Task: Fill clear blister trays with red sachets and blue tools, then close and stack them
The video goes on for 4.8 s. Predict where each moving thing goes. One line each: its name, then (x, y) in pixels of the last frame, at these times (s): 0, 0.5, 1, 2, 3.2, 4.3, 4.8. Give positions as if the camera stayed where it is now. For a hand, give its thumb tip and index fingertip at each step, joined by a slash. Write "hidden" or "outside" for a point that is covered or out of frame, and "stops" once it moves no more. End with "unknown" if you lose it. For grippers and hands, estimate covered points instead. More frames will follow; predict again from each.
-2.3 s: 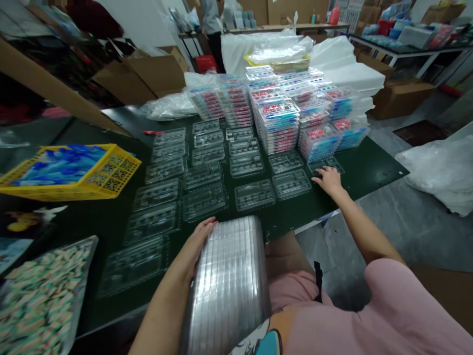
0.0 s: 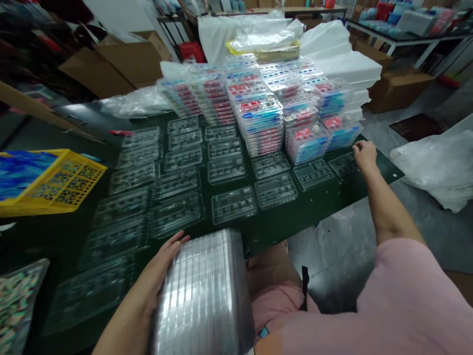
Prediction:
stack of clear blister trays: (205, 294) (205, 307) (191, 334) outside outside outside outside
clear blister tray: hidden hidden hidden hidden (222, 264) (211, 253) (211, 253)
left hand: (182, 239)/(184, 231) (186, 238)/(187, 230) (187, 245)/(188, 232) (179, 272)/(174, 259) (114, 354)/(136, 332) (121, 347)/(135, 315) outside/(111, 345)
right hand: (352, 149)/(352, 147) (313, 164)/(313, 159) (202, 251)/(210, 248) (193, 269)/(207, 261) (238, 261)/(232, 244) (136, 349)/(152, 335) outside

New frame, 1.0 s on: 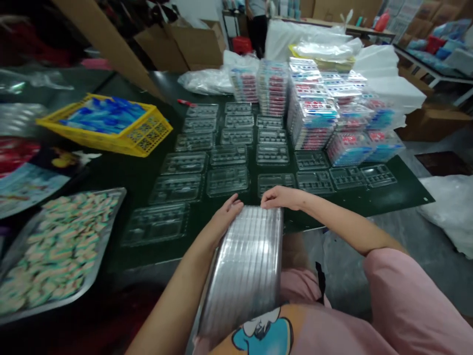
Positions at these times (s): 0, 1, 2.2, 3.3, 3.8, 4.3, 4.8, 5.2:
stack of clear blister trays: (242, 271) (246, 293) (217, 339) (219, 342) (213, 353) (220, 343) (226, 329) (230, 319)
clear blister tray: hidden hidden (271, 223) (258, 222) stops
left hand: (244, 202)/(238, 195) (237, 221)/(224, 213) (186, 266)/(194, 260) (191, 263)/(192, 247) (177, 278)/(172, 264) (184, 273)/(179, 257) (195, 265)/(189, 252) (204, 256)/(196, 243)
right hand: (261, 209)/(264, 209) (253, 220)/(259, 219) (276, 229)/(272, 215) (207, 266)/(216, 261) (197, 277)/(202, 274) (192, 285)/(202, 274) (206, 271)/(212, 265) (216, 257)/(221, 253)

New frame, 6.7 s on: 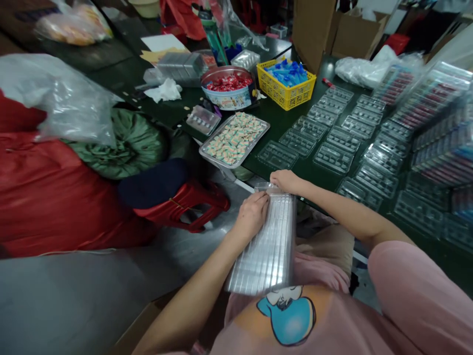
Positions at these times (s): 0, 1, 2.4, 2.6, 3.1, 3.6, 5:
stack of clear blister trays: (265, 244) (269, 248) (268, 244) (268, 242) (281, 230) (281, 230) (281, 240)
clear blister tray: (272, 188) (321, 175) (329, 171) stops
clear blister tray: hidden hidden (284, 185) (296, 166) (432, 213) (415, 245) (421, 235)
left hand: (269, 202)/(273, 199) (279, 205)/(276, 203) (281, 200)/(282, 199) (280, 197)/(280, 196) (283, 164)/(276, 154) (293, 169)/(294, 155) (290, 209)/(288, 195)
right hand: (273, 183)/(273, 187) (315, 186)/(312, 172) (289, 180)/(289, 185) (315, 170)/(312, 175) (460, 223)/(453, 233) (435, 232)/(432, 236) (294, 190)/(292, 192)

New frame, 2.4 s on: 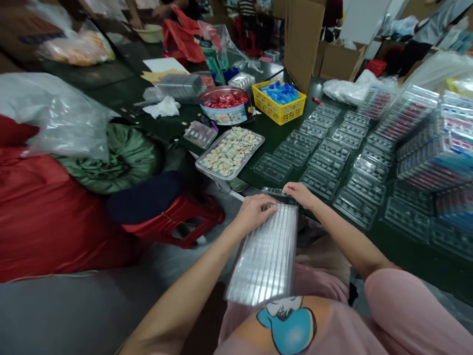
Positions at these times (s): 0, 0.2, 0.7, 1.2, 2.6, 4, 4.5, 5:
stack of clear blister trays: (265, 254) (264, 253) (278, 239) (278, 239) (278, 250) (277, 243) (287, 238) (287, 235)
clear blister tray: (279, 195) (289, 177) (418, 218) (406, 250) (406, 240) stops
clear blister tray: hidden hidden hidden hidden hidden (360, 158) outside outside
left hand: (277, 210)/(277, 209) (276, 207)/(275, 206) (278, 175)/(271, 166) (288, 179)/(288, 166) (286, 219)/(284, 205) (280, 214)/(278, 203) (285, 211)/(282, 201) (284, 212)/(283, 202)
right hand: (284, 190)/(284, 195) (308, 180)/(306, 185) (442, 226)/(439, 235) (424, 236)/(422, 240) (289, 199)/(287, 202) (375, 163)/(365, 170) outside outside

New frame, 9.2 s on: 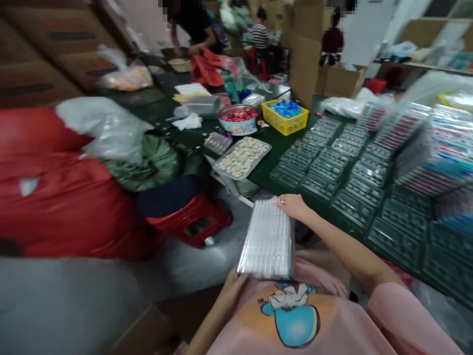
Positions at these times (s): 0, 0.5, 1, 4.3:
stack of clear blister trays: (268, 240) (237, 221) (344, 166) hidden
right hand: (276, 203)/(278, 202) (271, 176)/(272, 168) (404, 151)/(404, 150) (306, 209)/(296, 212)

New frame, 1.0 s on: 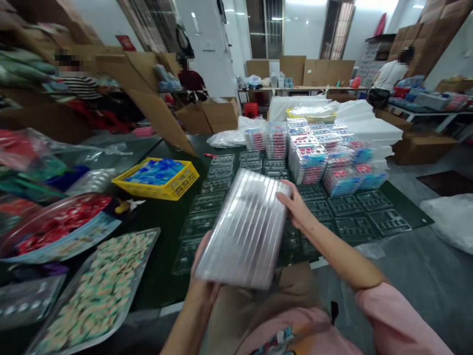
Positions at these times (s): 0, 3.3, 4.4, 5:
round tin of red sachets: (72, 234) (72, 234) (65, 235) (111, 247)
left hand: (214, 249)/(209, 236) outside (17, 255)/(16, 257) (58, 280)/(57, 269)
right hand: (276, 194)/(280, 182) (242, 291)/(234, 305) (100, 234)/(103, 237) (138, 233)/(116, 230)

